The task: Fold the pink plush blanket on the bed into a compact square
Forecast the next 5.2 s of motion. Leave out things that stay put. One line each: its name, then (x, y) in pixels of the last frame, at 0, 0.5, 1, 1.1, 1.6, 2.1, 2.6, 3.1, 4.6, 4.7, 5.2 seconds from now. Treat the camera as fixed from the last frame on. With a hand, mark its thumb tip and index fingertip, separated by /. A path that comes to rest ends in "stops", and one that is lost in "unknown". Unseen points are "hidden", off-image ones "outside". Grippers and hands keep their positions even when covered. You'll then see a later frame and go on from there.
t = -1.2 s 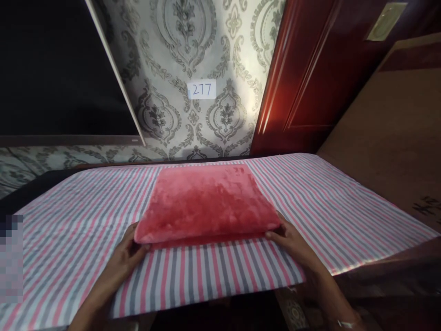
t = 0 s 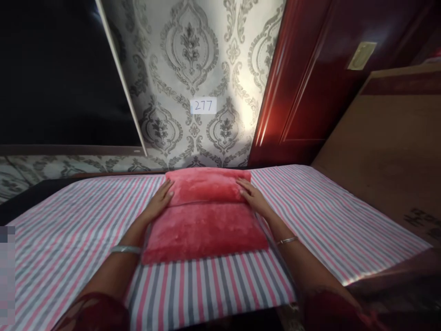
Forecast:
left hand: (174, 193)/(173, 185) (159, 235)/(154, 238) (159, 237)/(153, 248) (159, 237)/(154, 246) (156, 233)/(152, 232) (165, 208)/(160, 213) (157, 203)/(157, 210) (165, 232)/(157, 239) (138, 241)/(139, 247) (145, 243)/(143, 248) (150, 261)/(154, 257)
right hand: (240, 191)/(236, 182) (255, 224)/(255, 224) (260, 228)/(258, 225) (258, 230)/(255, 227) (253, 230)/(246, 220) (244, 210)/(241, 205) unknown

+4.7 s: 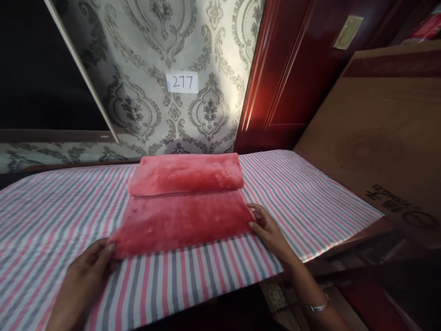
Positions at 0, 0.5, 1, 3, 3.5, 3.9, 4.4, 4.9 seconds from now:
left hand: (117, 241)/(117, 246) (125, 258)/(131, 253) (116, 259)/(120, 256) (118, 250)/(120, 245) (130, 229)/(125, 240) (134, 204)/(138, 204) (125, 192)/(125, 184) (184, 165)/(182, 157)
right hand: (248, 221)/(245, 207) (244, 233)/(240, 224) (246, 229)/(242, 226) (247, 223)/(249, 228) (240, 221)/(241, 224) (231, 201)/(230, 198) (233, 200)/(231, 193) (232, 197)/(228, 195)

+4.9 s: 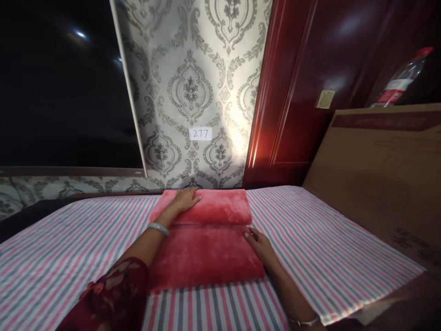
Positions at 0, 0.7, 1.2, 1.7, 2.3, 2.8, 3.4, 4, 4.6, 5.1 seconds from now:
pink plush blanket: (203, 236) (201, 236) (201, 237) (202, 236) (202, 239) (204, 237) (205, 258) (204, 258) (206, 259) (207, 253)
left hand: (200, 197)/(199, 190) (171, 261)/(183, 241) (138, 273)/(144, 243) (133, 271)/(146, 249) (148, 260)/(147, 249) (147, 251)/(143, 232) (154, 230)/(153, 224) (170, 212)/(165, 216) (168, 220)/(169, 214) (163, 207)/(164, 209)
right hand: (244, 231)/(241, 229) (253, 228)/(247, 230) (268, 246)/(258, 242) (257, 238)/(256, 219) (255, 262)/(255, 244) unknown

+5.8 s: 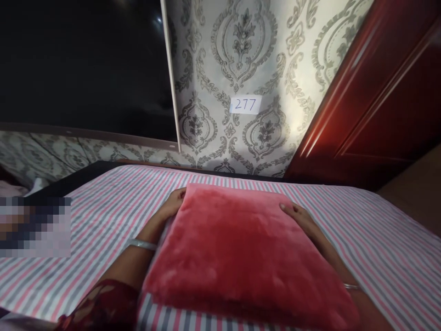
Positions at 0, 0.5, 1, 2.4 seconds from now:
left hand: (198, 201)/(199, 195) (197, 202)/(196, 196) (199, 197)/(199, 189) (192, 189)/(189, 189)

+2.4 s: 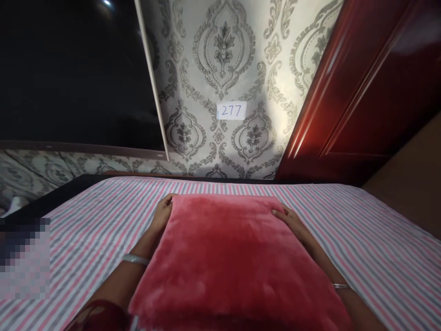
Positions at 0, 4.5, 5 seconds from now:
pink plush blanket: (231, 257) (221, 265) (223, 264)
left hand: (182, 200)/(181, 200) (183, 232)/(179, 234) unknown
right hand: (271, 210)/(268, 206) (301, 267)/(291, 254) (335, 315)/(319, 296)

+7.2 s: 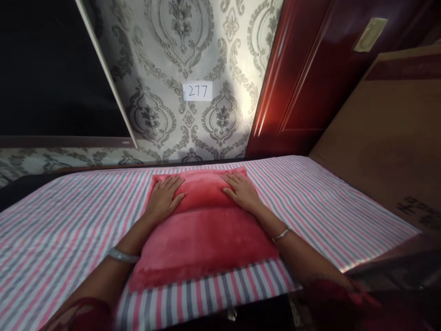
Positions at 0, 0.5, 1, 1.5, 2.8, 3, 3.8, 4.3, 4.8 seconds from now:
left hand: (183, 192)/(182, 180) (143, 264)/(140, 263) (150, 269)/(149, 262) (143, 269)/(139, 276) (166, 254)/(166, 234) (188, 254)/(187, 227) (209, 280)/(215, 250) (223, 253)/(229, 237) (221, 257)/(228, 245)
right hand: (222, 187)/(221, 176) (272, 234)/(272, 242) (271, 246)/(268, 226) (271, 243)/(267, 235) (262, 234)/(256, 215) (234, 252)/(232, 223) (244, 269)/(234, 243) (240, 238)/(229, 231) (246, 245)/(232, 235)

